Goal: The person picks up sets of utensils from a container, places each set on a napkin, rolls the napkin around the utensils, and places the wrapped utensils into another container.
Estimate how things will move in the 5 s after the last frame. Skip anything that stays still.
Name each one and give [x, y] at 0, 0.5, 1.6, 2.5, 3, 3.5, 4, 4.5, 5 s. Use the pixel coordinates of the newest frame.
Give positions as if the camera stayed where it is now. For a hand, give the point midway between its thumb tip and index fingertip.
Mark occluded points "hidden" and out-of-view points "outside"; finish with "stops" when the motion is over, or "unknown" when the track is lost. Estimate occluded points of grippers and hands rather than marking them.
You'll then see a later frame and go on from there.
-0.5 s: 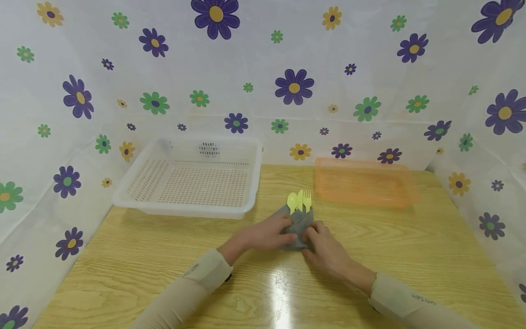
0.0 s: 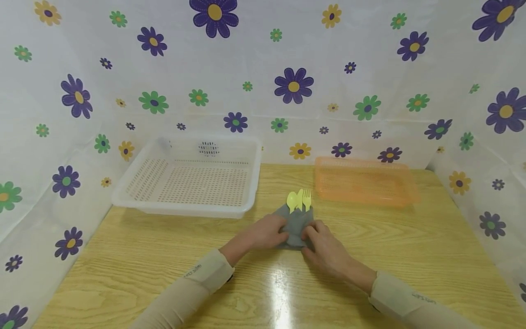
right hand: [294, 240] [290, 232] [286, 227] [285, 228] stops

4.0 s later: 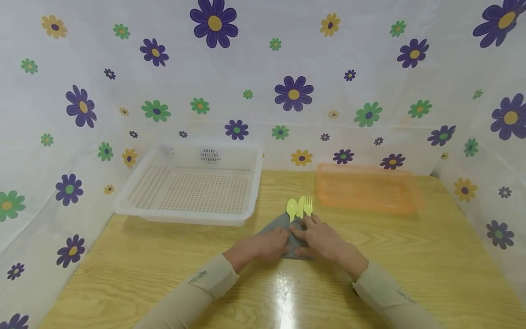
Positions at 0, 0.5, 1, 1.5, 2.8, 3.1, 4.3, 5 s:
left hand: [278, 240] [277, 241] [271, 244] [269, 242] [250, 238] [259, 230] [283, 228] [286, 238]

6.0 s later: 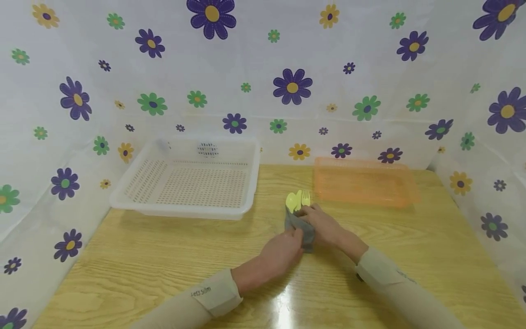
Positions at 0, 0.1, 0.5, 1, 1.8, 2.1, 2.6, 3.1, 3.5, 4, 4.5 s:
left hand: [288, 237] [287, 237] [285, 240] [288, 245] [295, 243] [296, 248] [296, 245] [294, 243] [294, 242] [288, 234] [289, 237]
right hand: [288, 224] [289, 225] [292, 221] [296, 217] [293, 214] [289, 214] [295, 225] [299, 228] stops

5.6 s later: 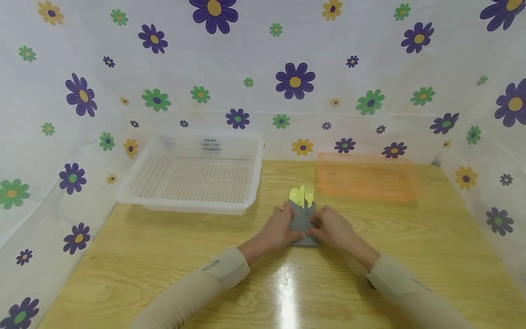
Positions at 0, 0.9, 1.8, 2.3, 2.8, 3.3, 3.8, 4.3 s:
gray napkin with yellow utensils: [302, 216] [303, 216] [305, 214] [304, 214] [306, 213] [304, 213] [303, 209] [297, 203]
left hand: [289, 221] [282, 222] [287, 219] [289, 214] [291, 215] [292, 213] [292, 209] [290, 203]

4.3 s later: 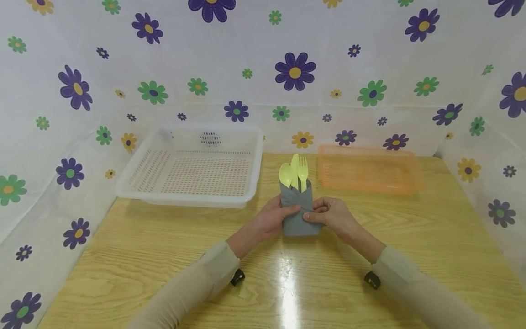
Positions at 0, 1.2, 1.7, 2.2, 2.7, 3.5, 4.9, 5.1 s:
gray napkin with yellow utensils: [298, 197] [291, 196] [290, 196] [290, 195] [290, 196] [284, 195] stops
left hand: [291, 198] [288, 195] [288, 194] [289, 196] [290, 196] [281, 192] [285, 190] [286, 190]

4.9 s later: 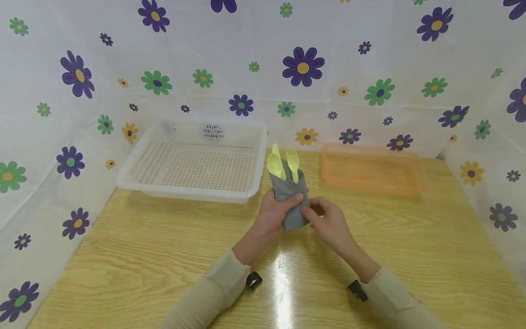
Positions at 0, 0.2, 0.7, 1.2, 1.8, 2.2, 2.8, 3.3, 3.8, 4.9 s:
gray napkin with yellow utensils: [288, 189] [289, 188] [293, 189] [295, 190] [294, 191] [294, 190] [298, 189] [301, 188] [300, 188] [303, 196]
left hand: [289, 187] [290, 187] [294, 190] [294, 190] [293, 193] [294, 191] [291, 192] [293, 193] [293, 196] [294, 202]
right hand: [292, 204] [292, 205] [291, 208] [291, 209] [291, 209] [292, 209] [295, 207] [297, 206] [299, 205] [302, 190]

